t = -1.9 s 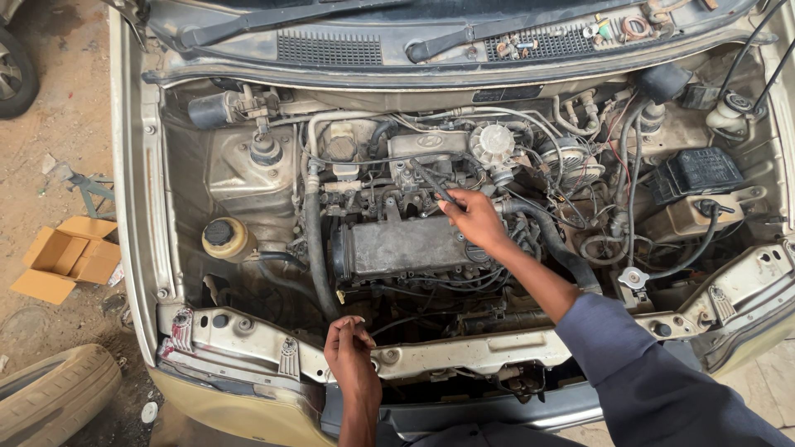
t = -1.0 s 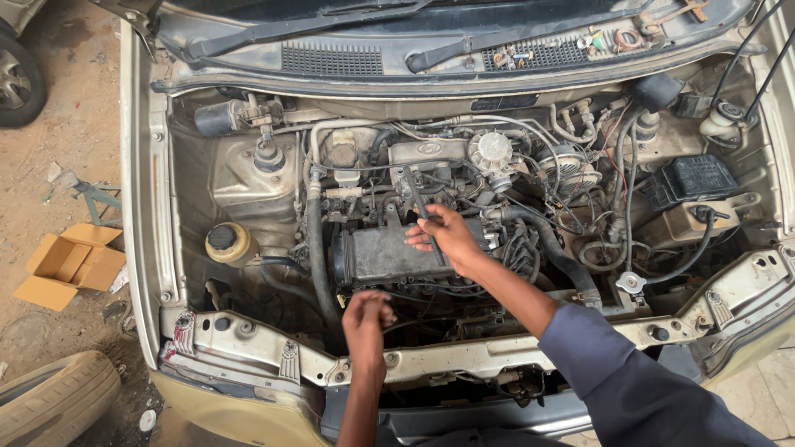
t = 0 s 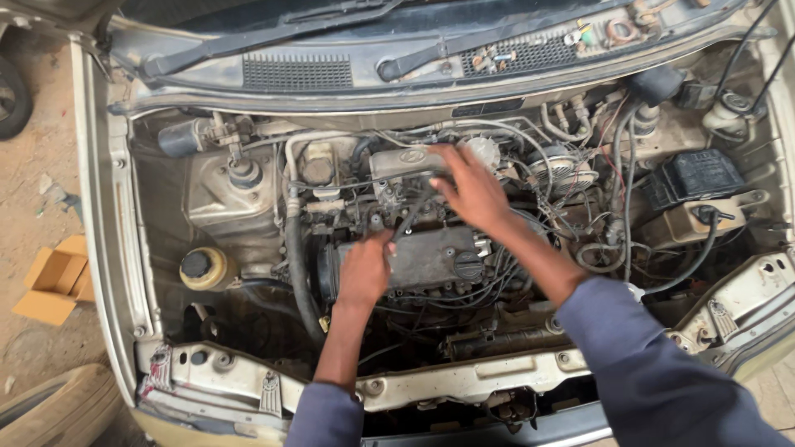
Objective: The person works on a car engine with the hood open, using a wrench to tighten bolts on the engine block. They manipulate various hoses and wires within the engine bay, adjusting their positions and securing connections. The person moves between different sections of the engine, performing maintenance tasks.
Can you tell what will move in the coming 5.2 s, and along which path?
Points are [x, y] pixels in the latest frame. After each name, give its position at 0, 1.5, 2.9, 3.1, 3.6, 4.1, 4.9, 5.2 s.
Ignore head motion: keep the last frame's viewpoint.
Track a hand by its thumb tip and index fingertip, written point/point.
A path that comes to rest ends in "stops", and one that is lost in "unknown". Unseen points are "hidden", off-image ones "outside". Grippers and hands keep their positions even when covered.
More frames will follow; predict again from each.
left hand: [387, 250]/[393, 234] [427, 208]/[424, 187] [426, 235]/[431, 210] [426, 217]/[439, 191] [383, 232]/[411, 230] [425, 212]/[424, 206] [411, 231]/[415, 213] [422, 230]/[423, 203]
right hand: [433, 184]/[431, 155] [386, 240]/[379, 241] [432, 245]/[430, 249] [399, 210]/[392, 206] [433, 213]/[433, 197] [412, 279]/[405, 252] [375, 206]/[371, 203] [377, 216]/[363, 215]

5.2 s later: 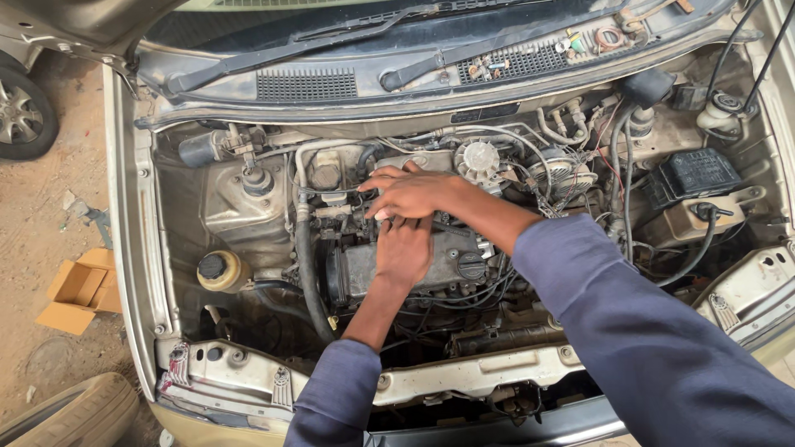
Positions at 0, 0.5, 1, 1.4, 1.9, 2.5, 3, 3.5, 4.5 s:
dark metal T-handle socket wrench: [420, 220] [421, 214] [429, 222] [432, 208] [427, 208] [421, 209] [422, 208] [423, 208] hidden
left hand: [427, 233]/[427, 207] [419, 241]/[417, 233] [408, 232]/[392, 238] [426, 204]/[419, 199] [450, 222]/[450, 193] [383, 228]/[386, 219] [436, 214]/[440, 206] [418, 246]/[426, 234] [424, 221]/[428, 195]
right hand: [383, 220]/[370, 220] [446, 204]/[446, 195] [466, 227]/[473, 222] [421, 308]/[425, 305] [387, 238]/[401, 226] [458, 223]/[469, 219] [426, 341]/[415, 339] [418, 200]/[418, 193] [406, 197]/[411, 197]

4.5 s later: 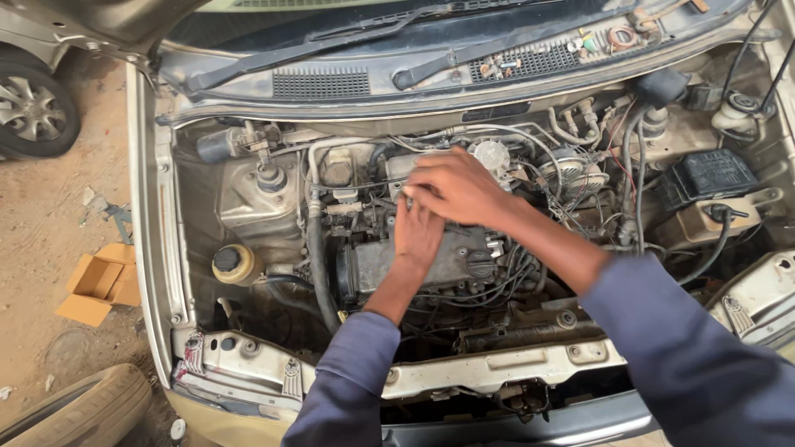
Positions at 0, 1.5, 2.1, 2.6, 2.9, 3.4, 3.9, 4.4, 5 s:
left hand: [435, 220]/[439, 194] [438, 209]/[440, 210] [451, 232]/[447, 216] [431, 230]/[419, 218] [432, 191]/[404, 208] [427, 218]/[430, 203] [443, 228]/[443, 209] [474, 233]/[446, 224] [435, 186]/[414, 219]
right hand: [418, 194]/[422, 195] [442, 299]/[442, 286] [401, 253]/[397, 255] [439, 186]/[442, 176] [436, 266]/[445, 244] [443, 297]/[439, 296] [378, 230]/[375, 232] [389, 212]/[392, 205] [402, 288]/[422, 260]

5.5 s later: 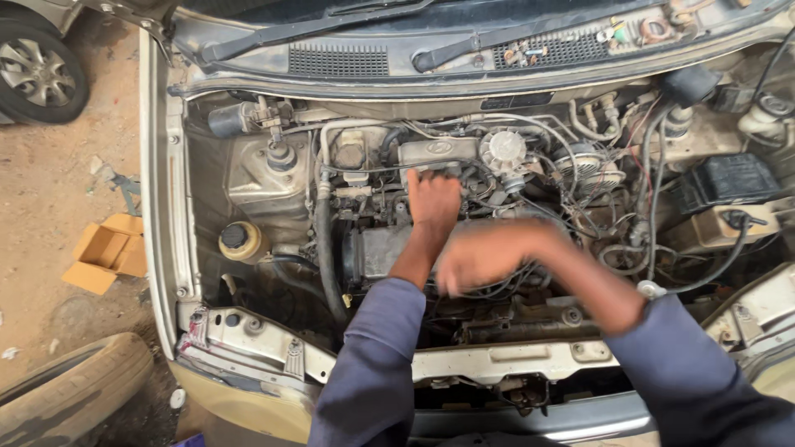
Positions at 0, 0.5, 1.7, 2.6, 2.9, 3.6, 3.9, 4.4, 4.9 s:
left hand: [449, 187]/[450, 191] [476, 195]/[461, 187] [451, 195]/[454, 186] [478, 197]/[471, 172] [448, 236]/[444, 235] [430, 230]/[427, 227] [440, 198]/[420, 197] [419, 175]/[405, 179] [421, 181]/[413, 180]
right hand: [460, 294]/[446, 289] [400, 227]/[402, 223] [386, 278]/[373, 248] [392, 213]/[394, 204] [431, 175]/[435, 163] [448, 199]/[459, 175] [448, 186]/[453, 166] [442, 196]/[461, 181] [444, 193]/[465, 182]

